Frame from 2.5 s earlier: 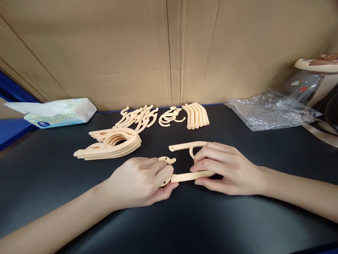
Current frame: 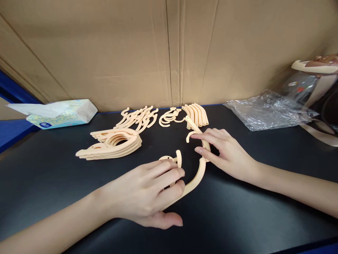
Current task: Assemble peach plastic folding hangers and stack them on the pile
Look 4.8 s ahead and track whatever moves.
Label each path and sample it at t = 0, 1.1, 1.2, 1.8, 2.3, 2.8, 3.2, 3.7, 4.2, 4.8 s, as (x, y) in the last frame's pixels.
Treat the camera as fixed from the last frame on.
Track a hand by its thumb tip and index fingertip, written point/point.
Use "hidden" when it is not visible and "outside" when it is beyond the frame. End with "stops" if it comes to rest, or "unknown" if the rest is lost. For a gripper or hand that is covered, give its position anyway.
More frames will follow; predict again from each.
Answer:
peach plastic folding hanger: (201, 164) (191, 161) (191, 163) (187, 167) (181, 170) (178, 173) (178, 171) (180, 170) (184, 164) (183, 173)
small peach hanger clip piece: (174, 162) (160, 165) (161, 165) (161, 166) (163, 163) (164, 160) (165, 157) (163, 159) (161, 162) (177, 171)
left hand: (185, 219)/(179, 188) (172, 162)/(170, 153) (171, 161)/(170, 154) (172, 166)/(174, 156) (167, 167)/(182, 158) (167, 166)/(184, 159) (163, 158)/(175, 154) (166, 166)/(178, 166) (182, 195)/(186, 198) (168, 170)/(181, 172)
right hand: (197, 148)/(191, 139) (198, 157)/(187, 156) (197, 159)/(188, 157) (196, 171)/(187, 164) (197, 173)/(186, 169) (194, 177)/(188, 167) (194, 176)/(191, 167) (194, 175)/(191, 167) (195, 181)/(188, 165) (197, 165)/(184, 161)

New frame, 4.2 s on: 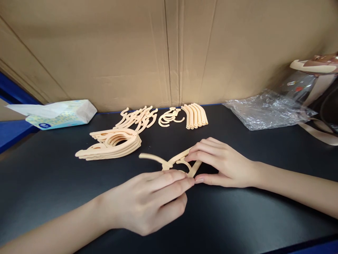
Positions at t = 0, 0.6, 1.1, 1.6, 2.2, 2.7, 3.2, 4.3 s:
peach plastic folding hanger: (184, 164) (183, 173) (182, 171) (183, 165) (183, 163) (185, 162) (171, 153) (170, 157)
small peach hanger clip piece: (161, 162) (176, 170) (176, 172) (179, 170) (188, 145) (187, 144) (193, 137) (196, 147)
left hand: (181, 194)/(186, 198) (168, 169)/(181, 171) (180, 183)/(178, 170) (181, 180)/(181, 168) (173, 177)/(178, 160) (183, 188)/(188, 162) (178, 174)/(185, 162) (177, 174)/(178, 166)
right hand: (194, 180)/(187, 164) (197, 164)/(183, 161) (195, 165)/(182, 159) (194, 167)/(193, 167) (202, 145)/(198, 149) (201, 146)/(199, 153) (204, 144)/(198, 141) (201, 150)/(189, 146)

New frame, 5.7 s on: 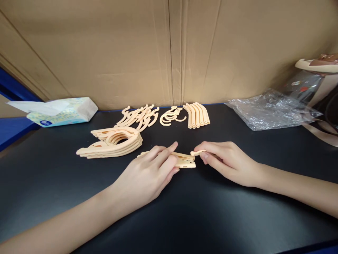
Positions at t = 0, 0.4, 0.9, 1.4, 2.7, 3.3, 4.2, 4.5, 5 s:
small peach hanger clip piece: (199, 152) (199, 155) (197, 154) (201, 157) (200, 161) (204, 163) (212, 165) (190, 149) (192, 141)
left hand: (174, 166)/(174, 163) (175, 163)/(176, 161) (176, 165)/(175, 166) (178, 168)/(176, 168) (182, 173)/(181, 167) (181, 174)/(182, 168) (171, 164)/(178, 160) (174, 161)/(175, 152) (173, 157)/(172, 147)
right hand: (201, 155)/(195, 159) (201, 156)/(201, 164) (199, 155)/(197, 161) (196, 163)/(202, 169) (195, 166)/(197, 168) (195, 167)/(199, 167) (202, 178)/(201, 179) (201, 168)/(193, 171) (204, 155)/(194, 162)

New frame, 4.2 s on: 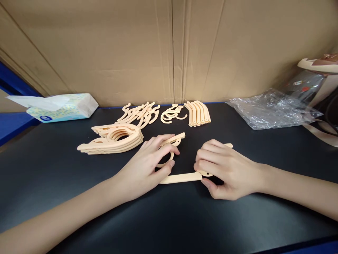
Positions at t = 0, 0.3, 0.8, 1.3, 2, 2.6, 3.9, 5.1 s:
peach plastic folding hanger: (170, 161) (169, 159) (167, 158) (166, 171) (169, 175) (176, 161) (187, 164) (184, 159)
small peach hanger clip piece: (212, 162) (191, 146) (193, 139) (194, 171) (189, 182) (183, 162) (194, 159) (184, 148)
left hand: (172, 161)/(179, 157) (175, 157)/(176, 149) (174, 154)/(173, 144) (165, 147)/(170, 148) (165, 147)/(173, 146) (168, 151)/(177, 141) (169, 156)/(176, 141) (177, 172)/(183, 146)
right hand: (203, 175)/(201, 176) (201, 165)/(194, 168) (205, 152)/(194, 159) (200, 203)/(206, 182) (206, 215)/(197, 197) (203, 165)/(187, 163) (200, 150)/(196, 148) (195, 175)/(186, 150)

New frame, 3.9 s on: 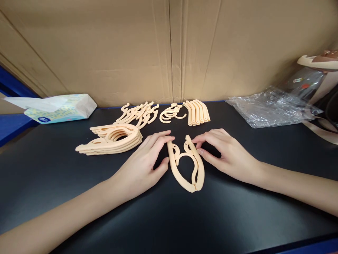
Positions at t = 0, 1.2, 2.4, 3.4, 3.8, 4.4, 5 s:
peach plastic folding hanger: (186, 164) (182, 158) (182, 156) (180, 158) (180, 160) (127, 117) (104, 127)
small peach hanger clip piece: (193, 158) (182, 148) (182, 144) (186, 147) (186, 149) hidden hidden
left hand: (168, 156)/(175, 141) (176, 171)/(182, 145) (182, 174)/(179, 144) (182, 175)/(183, 148) (182, 176)/(185, 148) (140, 136)/(125, 93) (105, 139)/(106, 114)
right hand: (199, 149)/(195, 147) (194, 174)/(185, 150) (197, 153)/(213, 157) (196, 165)/(201, 165) (199, 155)/(194, 162) (207, 130)/(197, 145) (198, 146)/(195, 153)

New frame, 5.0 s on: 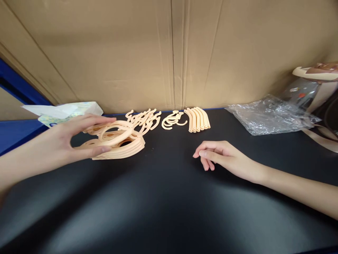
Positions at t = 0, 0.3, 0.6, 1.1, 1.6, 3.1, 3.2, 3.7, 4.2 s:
peach plastic folding hanger: (111, 133) (115, 137) (116, 138) stops
left hand: (112, 144)/(113, 121) (117, 148)/(119, 126) (118, 148)/(122, 127) (120, 149)/(124, 128) (119, 149)/(123, 128) (117, 151)/(124, 129) (117, 151)/(123, 128) (130, 156)/(133, 121) (116, 156)/(118, 119)

